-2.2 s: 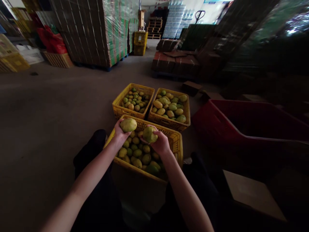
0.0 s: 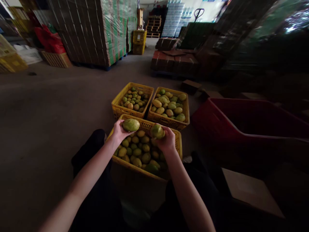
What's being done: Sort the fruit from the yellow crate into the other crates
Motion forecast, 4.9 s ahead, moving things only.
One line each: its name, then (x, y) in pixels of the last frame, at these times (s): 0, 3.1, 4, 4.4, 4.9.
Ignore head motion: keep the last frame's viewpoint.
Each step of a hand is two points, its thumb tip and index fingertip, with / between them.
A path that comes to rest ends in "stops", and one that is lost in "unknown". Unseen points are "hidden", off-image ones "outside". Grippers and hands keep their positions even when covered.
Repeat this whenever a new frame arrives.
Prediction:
pale yellow-green lemon: (131, 125) (129, 132) (127, 123) (125, 124) (128, 126)
green-yellow lemon: hidden (157, 137) (153, 131) (154, 134) (155, 134)

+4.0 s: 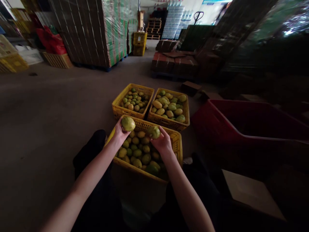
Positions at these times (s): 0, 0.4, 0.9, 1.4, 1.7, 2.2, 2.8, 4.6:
pale yellow-green lemon: (128, 124) (125, 124) (129, 127) (130, 129) (129, 131) (130, 128) (133, 128) (126, 122)
green-yellow lemon: (154, 132) (154, 135) (155, 135) (161, 135) (160, 138) (149, 132) (148, 130) (138, 119)
left hand: (122, 118)/(125, 119) (121, 120)/(127, 117) (125, 122)/(130, 119) (129, 117)/(133, 119) (129, 118)/(132, 122) (129, 117)/(134, 119) (128, 120)/(132, 120) (121, 120)/(128, 119)
right hand: (158, 128)/(156, 126) (157, 130)/(155, 129) (159, 130)/(156, 129) (164, 127)/(157, 127) (162, 127)/(155, 131) (149, 134)/(151, 128) (144, 132)/(149, 128) (142, 110)/(141, 116)

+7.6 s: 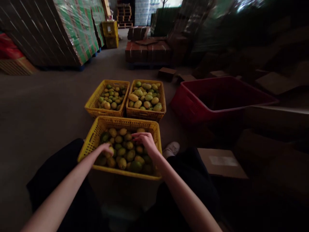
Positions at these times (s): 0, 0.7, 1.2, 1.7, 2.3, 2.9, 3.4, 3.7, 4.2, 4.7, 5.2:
large yellow lemon: hidden (153, 129) (150, 124) (141, 127) (122, 136) (118, 136) (123, 127) (114, 132) (123, 138) (123, 141) (122, 141)
large bumpy green lemon: hidden hidden hidden (121, 128) (113, 131) (106, 135) (105, 134) (107, 137) (110, 143) stops
right hand: (138, 138)/(131, 136) (156, 119)/(152, 121) (153, 113)/(149, 117) (142, 117)/(140, 120) (129, 127)/(122, 128) (117, 133)/(117, 129) (126, 123)/(125, 123) (109, 139)/(118, 126) (129, 130)/(120, 132) (127, 130)/(120, 134) (126, 129)/(120, 135)

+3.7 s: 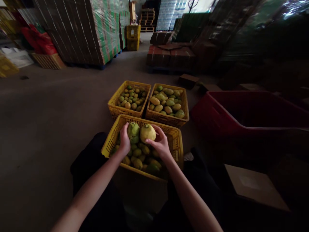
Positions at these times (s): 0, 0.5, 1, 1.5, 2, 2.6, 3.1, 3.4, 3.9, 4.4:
large yellow lemon: (148, 133) (159, 141) (158, 144) (157, 144) (157, 143) (157, 143) (157, 138) (157, 135) (156, 139) (155, 140)
large bumpy green lemon: (138, 137) (146, 144) (145, 144) (145, 144) (145, 144) (143, 142) (132, 131) (133, 129) (133, 133) (132, 132)
right hand: (144, 140)/(150, 128) (166, 134)/(155, 135) (163, 133)/(154, 136) (162, 133)/(154, 137) (161, 134)/(154, 137) (161, 133)/(155, 137) (160, 129)/(159, 130) (162, 128)/(159, 128) (160, 127)/(157, 130) (159, 133)/(156, 135)

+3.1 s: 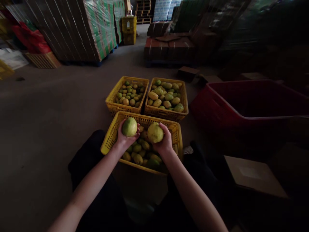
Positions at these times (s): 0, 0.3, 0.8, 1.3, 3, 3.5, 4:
large yellow lemon: (155, 133) (155, 130) (154, 134) (153, 135) (155, 147) (155, 147) (154, 140)
right hand: (158, 124)/(157, 125) (160, 123)/(157, 122) (158, 122)/(154, 125) (157, 128)/(154, 130) (161, 145)/(153, 136) (162, 146)/(153, 136) (161, 134)/(151, 132)

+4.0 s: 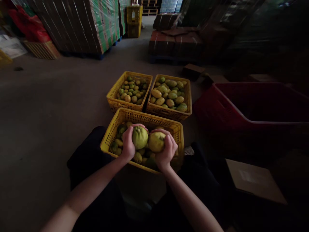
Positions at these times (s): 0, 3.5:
large yellow lemon: (157, 142) (154, 136)
right hand: (165, 135)/(155, 133) (159, 131)/(156, 130)

